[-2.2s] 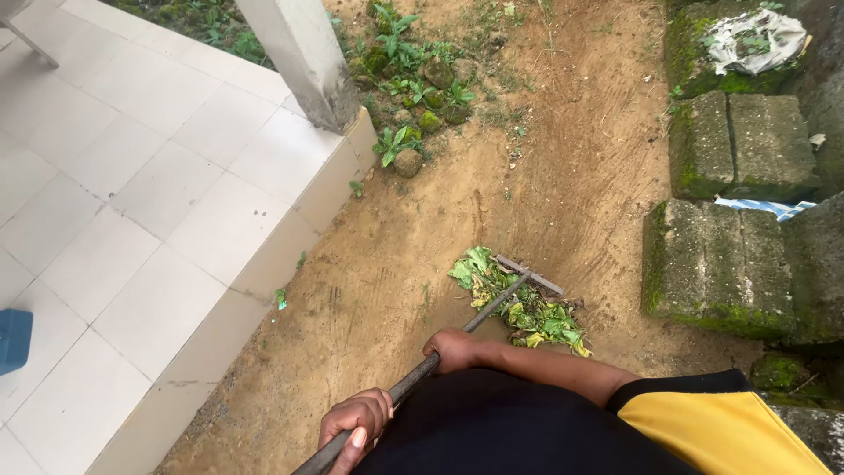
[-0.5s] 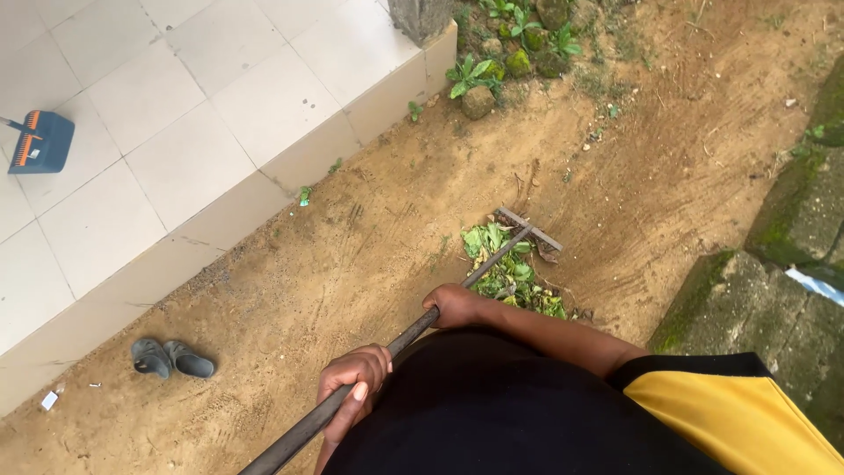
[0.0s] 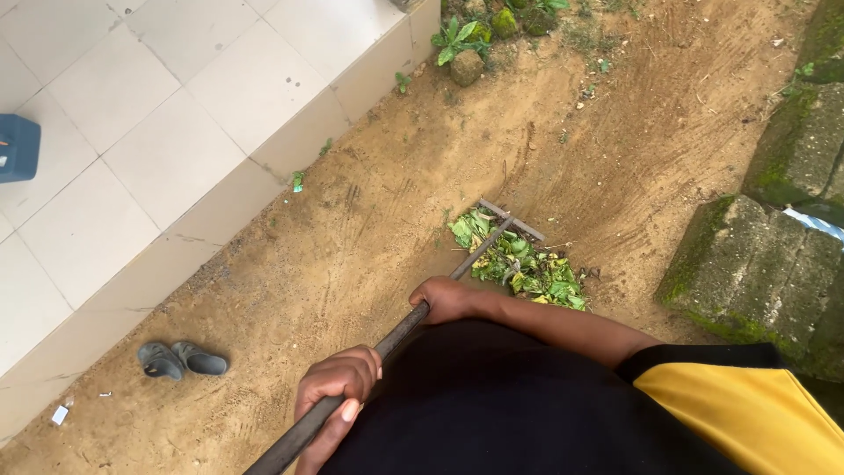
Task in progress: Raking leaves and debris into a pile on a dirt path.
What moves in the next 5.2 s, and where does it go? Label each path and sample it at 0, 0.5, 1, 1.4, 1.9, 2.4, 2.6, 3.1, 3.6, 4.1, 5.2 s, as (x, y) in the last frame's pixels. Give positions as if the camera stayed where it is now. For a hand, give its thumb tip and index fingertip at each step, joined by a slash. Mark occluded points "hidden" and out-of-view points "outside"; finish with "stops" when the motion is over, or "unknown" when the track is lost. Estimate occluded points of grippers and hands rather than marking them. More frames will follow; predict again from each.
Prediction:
long-handled rake: (417, 315) (411, 290) (414, 258) (401, 278) (419, 291) (480, 201) (514, 175) (529, 148) (499, 167) (468, 207) (597, 196)
pile of green leaves: (517, 264) (500, 246) (500, 246) (500, 246) (532, 253) (544, 234) (544, 234) (544, 234) (544, 234) (543, 230) (603, 218)
left hand: (359, 405)/(350, 416) (360, 380)/(345, 384) (387, 311)/(376, 329) (348, 343)/(343, 362) (361, 377)/(342, 386) (441, 262)/(420, 262) (493, 202)/(476, 207) (508, 147)/(492, 161) (472, 164)/(456, 180) (418, 222)/(397, 232) (577, 201)/(563, 204)
right hand: (428, 324)/(432, 321) (427, 290)/(433, 289) (422, 263)/(431, 262) (409, 290)/(414, 288) (411, 306)/(421, 301) (468, 213)/(473, 218) (495, 190)/(508, 198) (506, 174)/(514, 177) (477, 190)/(484, 193) (452, 224)/(459, 228) (565, 209)/(570, 216)

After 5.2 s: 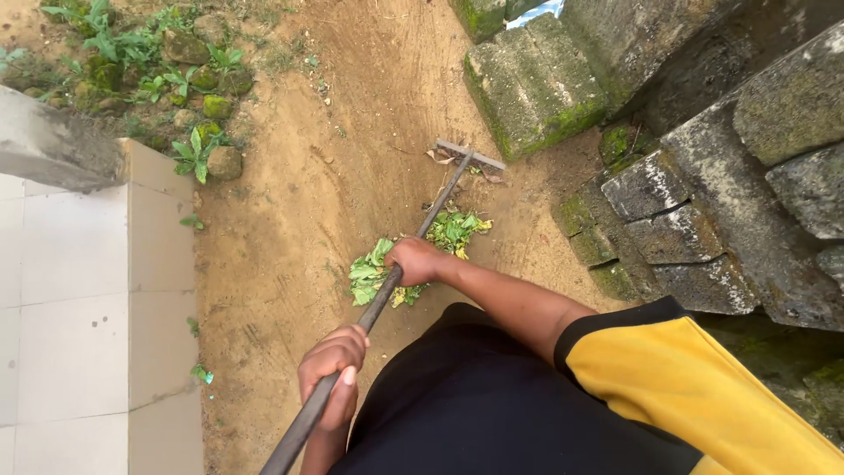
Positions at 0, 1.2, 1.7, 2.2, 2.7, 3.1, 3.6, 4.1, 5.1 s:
long-handled rake: (393, 277) (367, 460) (360, 445) (394, 434) (428, 474) outside outside outside outside
pile of green leaves: (429, 248) (412, 349) (414, 388) (414, 388) (414, 388) (445, 409) (423, 397) (389, 391) (389, 391)
left hand: (357, 374)/(353, 385) outside outside outside outside outside outside outside outside
right hand: (400, 271)/(407, 277) (383, 435)/(383, 432) (375, 406)/(379, 408) (407, 399)/(412, 405) (440, 436)/(443, 437) outside/(450, 467) (417, 472)/(417, 466) (368, 451)/(371, 452) outside

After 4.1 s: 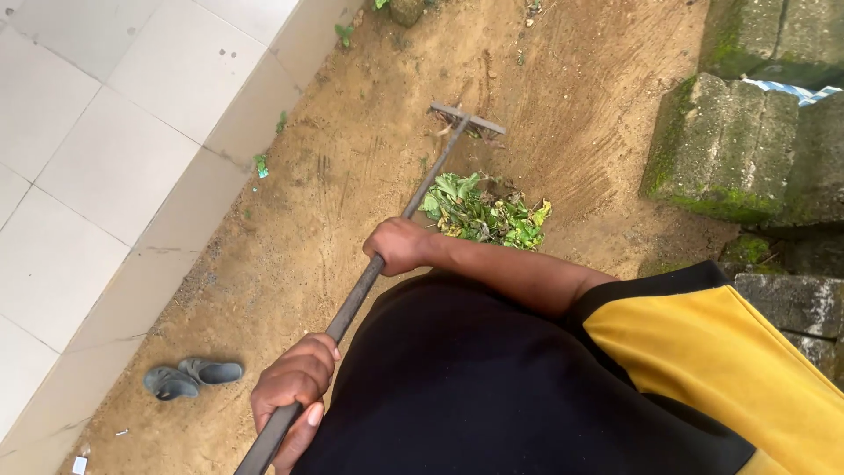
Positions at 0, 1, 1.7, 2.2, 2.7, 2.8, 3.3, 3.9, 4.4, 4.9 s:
long-handled rake: (374, 267) (352, 282) (362, 321) (373, 275) (381, 195) (381, 197) (365, 211) (357, 275) (365, 314) (340, 274)
left hand: (324, 411)/(310, 418) (313, 394)/(305, 411) (320, 469)/outside (341, 428)/(319, 435) (370, 275)/(360, 294) (370, 264)/(368, 279) (339, 277)/(334, 294) (303, 369)/(302, 389) (324, 459)/(304, 470) (321, 420)/(300, 431)
right hand: (386, 261)/(390, 263) (366, 287)/(371, 285) (371, 317)/(378, 314) (389, 268)/(387, 272) (395, 195)/(397, 198) (390, 204)/(393, 202) (370, 223)/(380, 220) (366, 285)/(373, 283) (373, 309)/(380, 306) (355, 262)/(361, 265)

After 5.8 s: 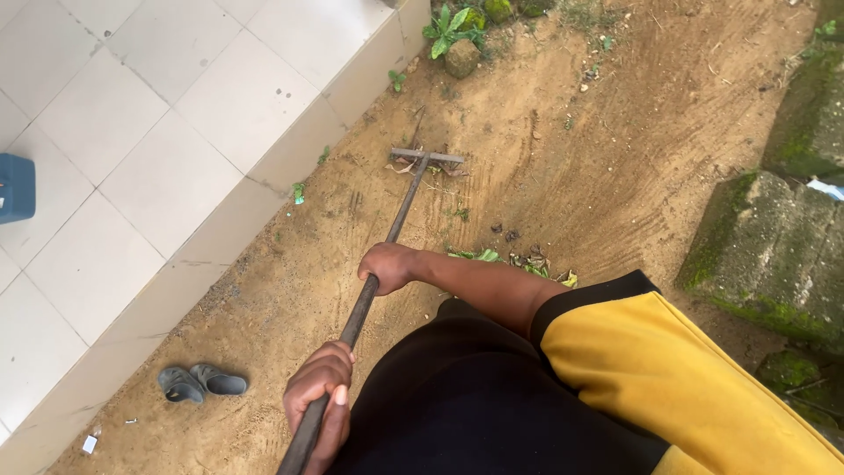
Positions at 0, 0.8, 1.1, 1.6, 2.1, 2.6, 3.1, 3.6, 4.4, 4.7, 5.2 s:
long-handled rake: (369, 288) (385, 388) (412, 349) (474, 272) (456, 290) (424, 347) (425, 369) (528, 283) (512, 274) (484, 308) (468, 345)
pile of green leaves: (514, 264) (514, 264) (514, 264) (514, 264) (514, 264) (556, 307) (563, 321) (595, 294) (595, 294) (579, 297) (573, 306)
left hand: (348, 388)/(343, 407) outside outside (447, 368)/(426, 370) (404, 397)/(392, 407) outside outside (484, 378)/(460, 373) (464, 342)/(449, 344) (427, 397)/(414, 399) (386, 469)/(369, 462)
right hand: (377, 285)/(384, 283) (393, 368)/(398, 367) (418, 324)/(425, 331) (469, 264)/(474, 262) (452, 283)/(455, 289) (417, 334)/(422, 336) (420, 353)/(419, 346) (515, 271)/(513, 274) (501, 269)/(501, 275) (471, 299)/(473, 302) (450, 329)/(455, 328)

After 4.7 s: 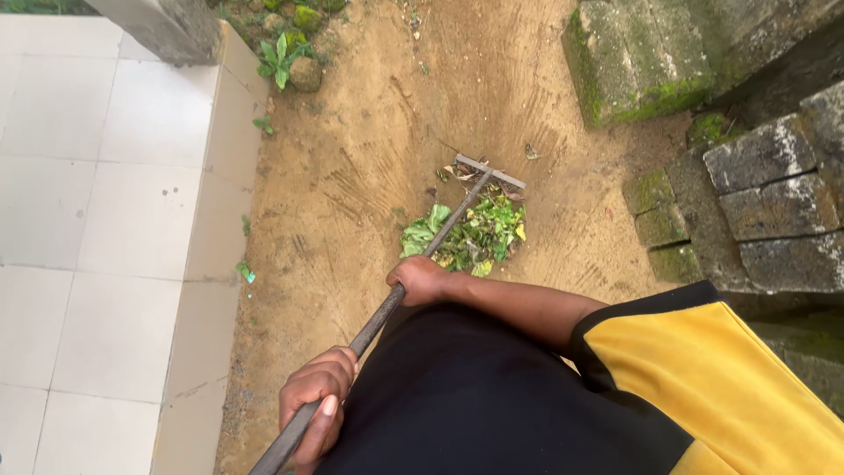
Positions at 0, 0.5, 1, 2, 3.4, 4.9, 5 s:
long-handled rake: (396, 296) (401, 334) (437, 243) (406, 230) (352, 266) (400, 291) (417, 274)
pile of green leaves: (468, 231) (474, 241) (492, 209) (465, 196) (470, 224) stops
left hand: (338, 405)/(337, 414) outside (383, 364)/(363, 366) (340, 295)/(336, 305) (304, 349)/(311, 363) (354, 436)/(337, 444) (368, 393)/(356, 409)
right hand: (407, 293)/(409, 294) (404, 329)/(407, 325) (443, 241)/(436, 242) (411, 244)/(413, 243) (372, 271)/(374, 273) (412, 274)/(413, 286) (426, 262)/(427, 271)

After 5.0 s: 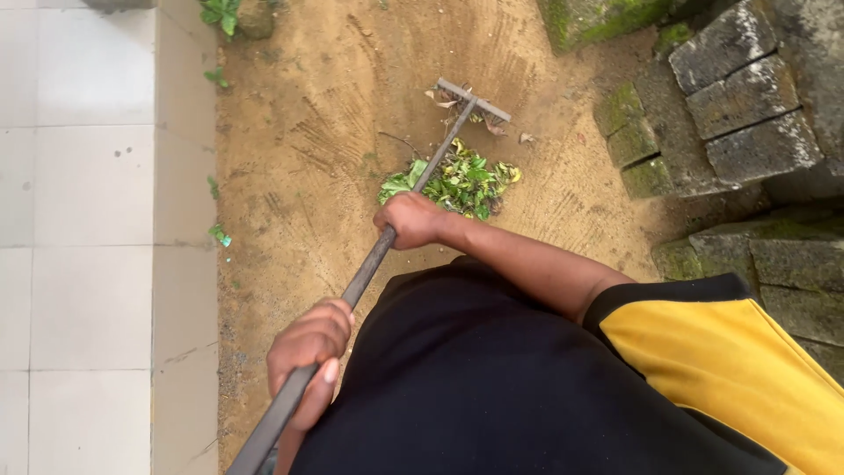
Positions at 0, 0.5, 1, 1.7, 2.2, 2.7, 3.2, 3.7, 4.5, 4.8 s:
long-handled rake: (386, 239) (407, 250) (399, 295) (447, 248) (476, 223) (438, 290) (387, 384) (374, 365) (368, 352) (372, 394)
pile of green leaves: (452, 183) (452, 183) (451, 211) (479, 212) (479, 212) (479, 212) (448, 242) (427, 237) (427, 237) (430, 254)
left hand: (340, 362)/(330, 380) (367, 353)/(364, 366) (318, 473)/outside (407, 388)/(382, 399) (452, 299)/(439, 309) (387, 416)/(375, 431) outside outside outside outside
right hand: (400, 228)/(401, 237) (411, 253)/(417, 255) (380, 336)/(390, 320) (440, 239)/(445, 252) (468, 224)/(474, 225) (432, 285)/(436, 290) (390, 371)/(394, 367) (385, 347)/(383, 347) (378, 342)/(384, 344) (379, 384)/(386, 378)

